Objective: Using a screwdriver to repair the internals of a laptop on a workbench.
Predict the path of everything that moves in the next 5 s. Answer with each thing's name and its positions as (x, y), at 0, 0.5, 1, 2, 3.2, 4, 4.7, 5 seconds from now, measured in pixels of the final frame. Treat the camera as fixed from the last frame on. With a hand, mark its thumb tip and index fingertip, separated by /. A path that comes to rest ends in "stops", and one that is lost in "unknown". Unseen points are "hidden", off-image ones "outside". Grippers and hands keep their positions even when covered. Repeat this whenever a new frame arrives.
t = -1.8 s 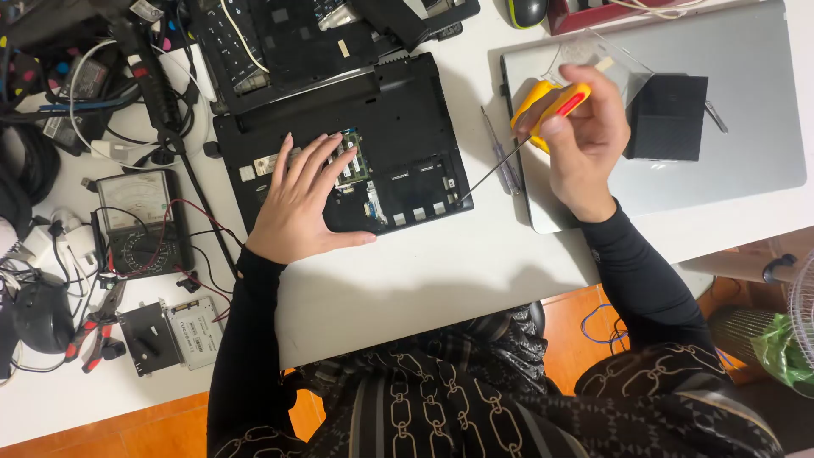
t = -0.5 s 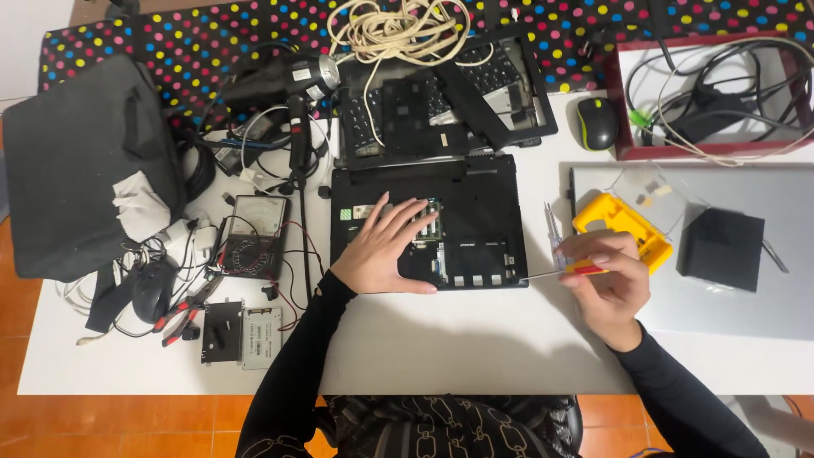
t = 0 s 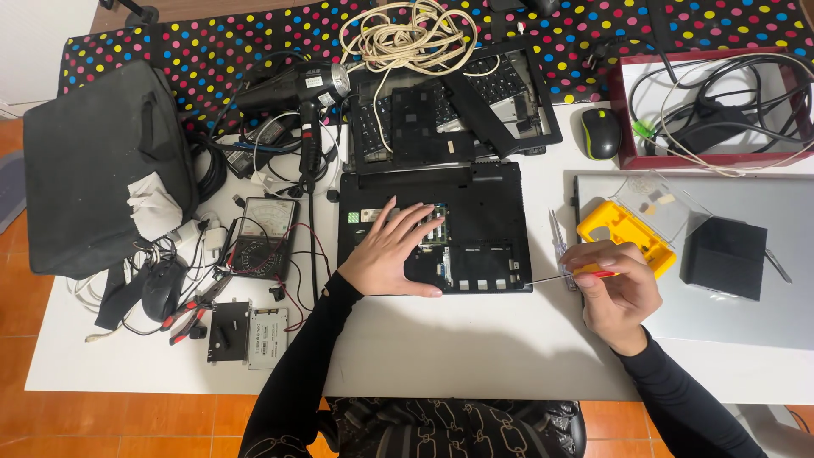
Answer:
yellow and red screwdriver: (574, 275) (576, 268) (579, 264) (579, 267) (518, 296) (534, 270) (551, 261) (562, 266)
right hand: (581, 277)/(603, 259) (584, 276)/(604, 248) (580, 262)/(612, 239) (585, 278)/(602, 248) (529, 305)/(510, 285) (551, 274)/(516, 248) (555, 279)/(545, 253) (573, 272)/(575, 250)

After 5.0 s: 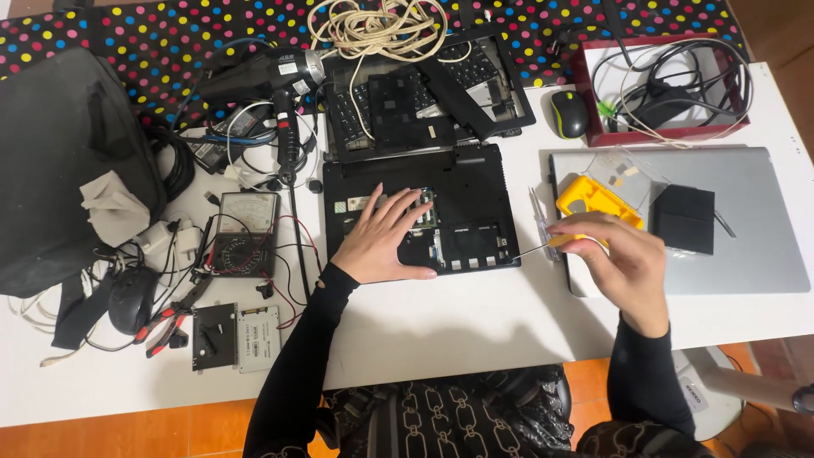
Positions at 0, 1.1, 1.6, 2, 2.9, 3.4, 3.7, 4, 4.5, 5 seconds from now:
yellow and red screwdriver: (551, 243) (561, 255) (560, 253) (561, 255) (562, 266) (560, 260) (562, 260) (560, 258) (561, 248) (560, 250)
right hand: (562, 247)/(562, 226) (571, 262)/(571, 245) (568, 259)/(572, 237) (573, 259)/(576, 238) (561, 277)/(576, 256) (566, 267)/(572, 245) (574, 264)/(581, 242) (569, 263)/(579, 241) (565, 252)/(574, 231) (567, 256)/(579, 236)

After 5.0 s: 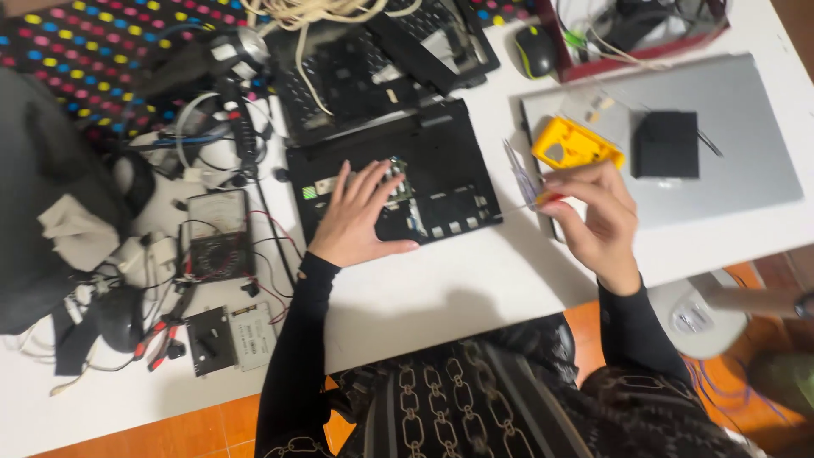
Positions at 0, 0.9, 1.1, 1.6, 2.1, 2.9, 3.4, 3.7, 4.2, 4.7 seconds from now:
yellow and red screwdriver: (535, 202) (541, 215) (538, 219) (544, 214) (559, 194) (558, 203) (516, 217) (529, 213) stops
right hand: (544, 207)/(554, 184) (553, 220)/(562, 191) (540, 227)/(558, 204) (551, 217)/(568, 194) (573, 193)/(596, 163) (579, 199)/(597, 178) (525, 215)/(518, 198) (537, 211)/(540, 193) (539, 214)/(551, 187) (535, 214)/(549, 201)

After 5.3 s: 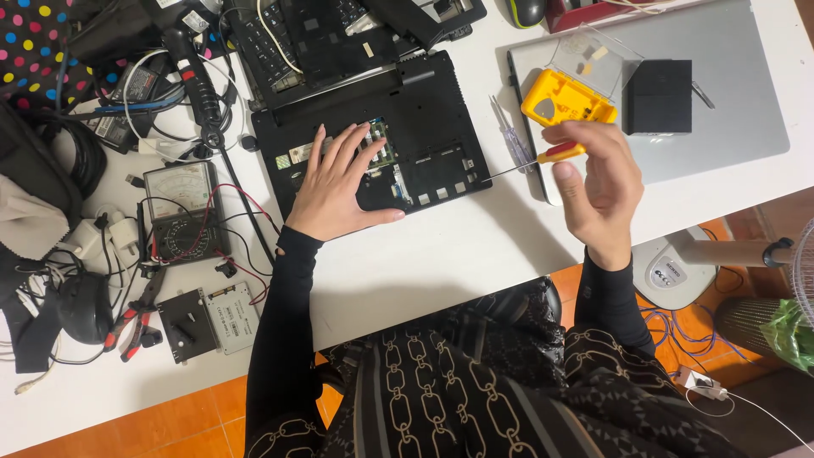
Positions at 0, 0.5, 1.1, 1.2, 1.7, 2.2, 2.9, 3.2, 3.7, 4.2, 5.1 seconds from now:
yellow and red screwdriver: (538, 160) (547, 163) (546, 169) (546, 171) (545, 173) (543, 169) (544, 163) (546, 161) (544, 164) (525, 168) (501, 180)
right hand: (554, 163)/(568, 131) (567, 161)/(580, 134) (571, 167)/(584, 148) (569, 168)/(582, 149) (567, 169)/(581, 150) (566, 167)/(579, 147) (568, 161)/(585, 133) (568, 159)/(585, 132) (568, 162)/(581, 139) (539, 166)/(550, 143) (501, 179)/(501, 157)

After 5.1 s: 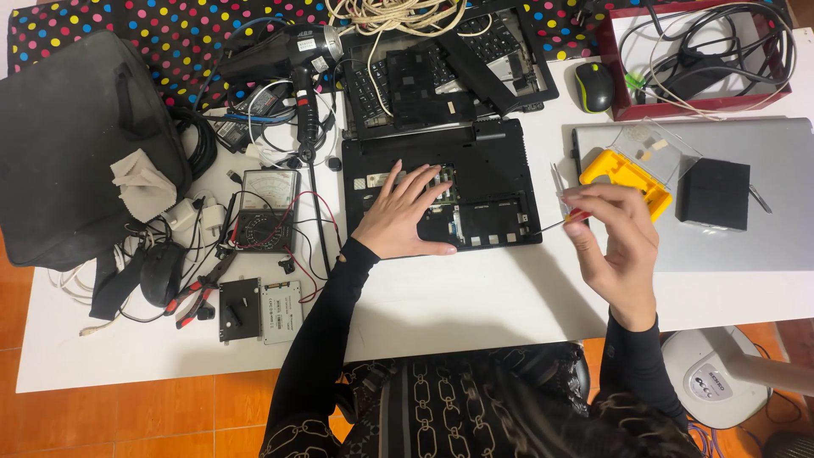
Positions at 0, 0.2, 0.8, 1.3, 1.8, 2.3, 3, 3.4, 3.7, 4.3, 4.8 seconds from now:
yellow and red screwdriver: (567, 220) (573, 219) (570, 217) (578, 202) (577, 205) (573, 218) stops
right hand: (566, 220)/(571, 200) (573, 221)/(580, 204) (574, 215)/(585, 191) (577, 205)/(591, 181) (575, 213)/(585, 184) (580, 219)/(586, 199) (581, 219)/(588, 199) (578, 217)/(581, 203) (573, 219)/(582, 209) (580, 219)/(584, 198) (578, 224)/(592, 204)

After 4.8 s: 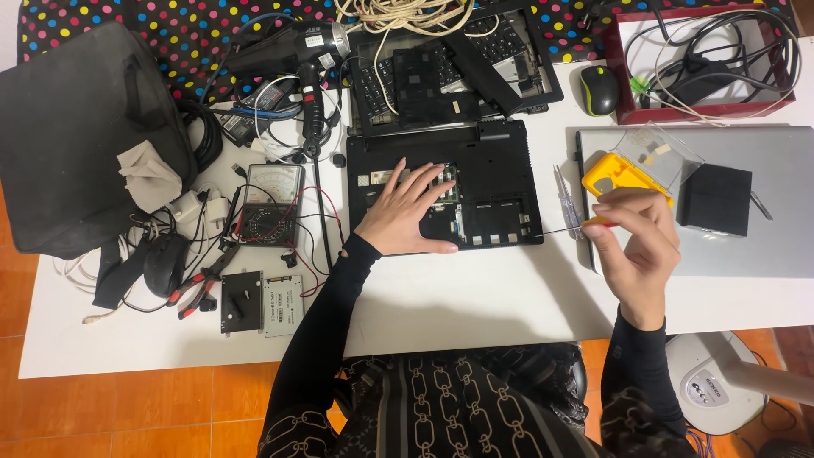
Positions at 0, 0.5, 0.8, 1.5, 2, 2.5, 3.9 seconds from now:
yellow and red screwdriver: (582, 225) (586, 228) (589, 228) (589, 231) (582, 230) (591, 220) (598, 220)
right hand: (584, 228)/(598, 209) (595, 224)/(601, 209) (594, 227)/(602, 220) (598, 227)/(606, 216) (589, 230)/(599, 213) (596, 218)/(614, 196) (603, 220)/(625, 197)

